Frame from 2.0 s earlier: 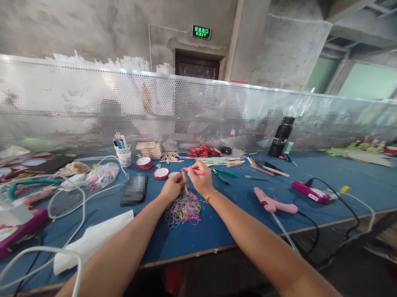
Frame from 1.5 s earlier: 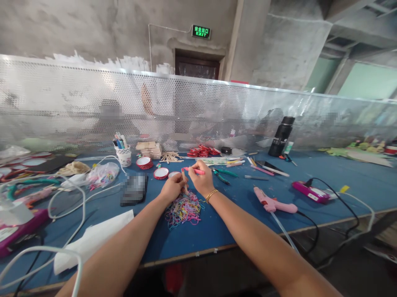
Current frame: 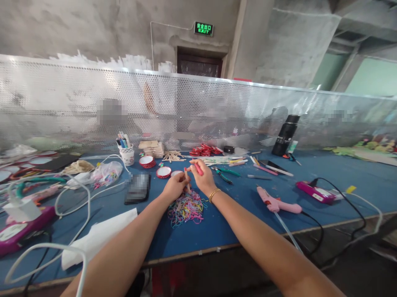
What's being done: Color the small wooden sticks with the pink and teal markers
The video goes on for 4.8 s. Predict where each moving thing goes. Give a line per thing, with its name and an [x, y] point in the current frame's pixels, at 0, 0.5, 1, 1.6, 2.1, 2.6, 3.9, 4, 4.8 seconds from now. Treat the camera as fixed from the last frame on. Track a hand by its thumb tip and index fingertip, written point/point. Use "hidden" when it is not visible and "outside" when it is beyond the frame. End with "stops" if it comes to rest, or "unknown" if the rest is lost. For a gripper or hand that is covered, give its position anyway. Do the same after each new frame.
right hand: [192, 165]/[190, 164] [196, 166]/[196, 169] [193, 168]/[196, 172] stops

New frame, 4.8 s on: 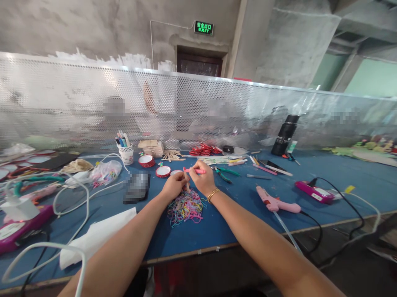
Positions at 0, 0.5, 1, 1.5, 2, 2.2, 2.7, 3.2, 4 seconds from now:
right hand: [192, 168]/[195, 173] [194, 168]/[197, 172] [193, 168]/[195, 172] [193, 166]/[195, 170] [192, 166]/[192, 167] [191, 166]/[190, 166] [195, 166]/[195, 167] [195, 165]/[196, 169] [193, 167]/[195, 172]

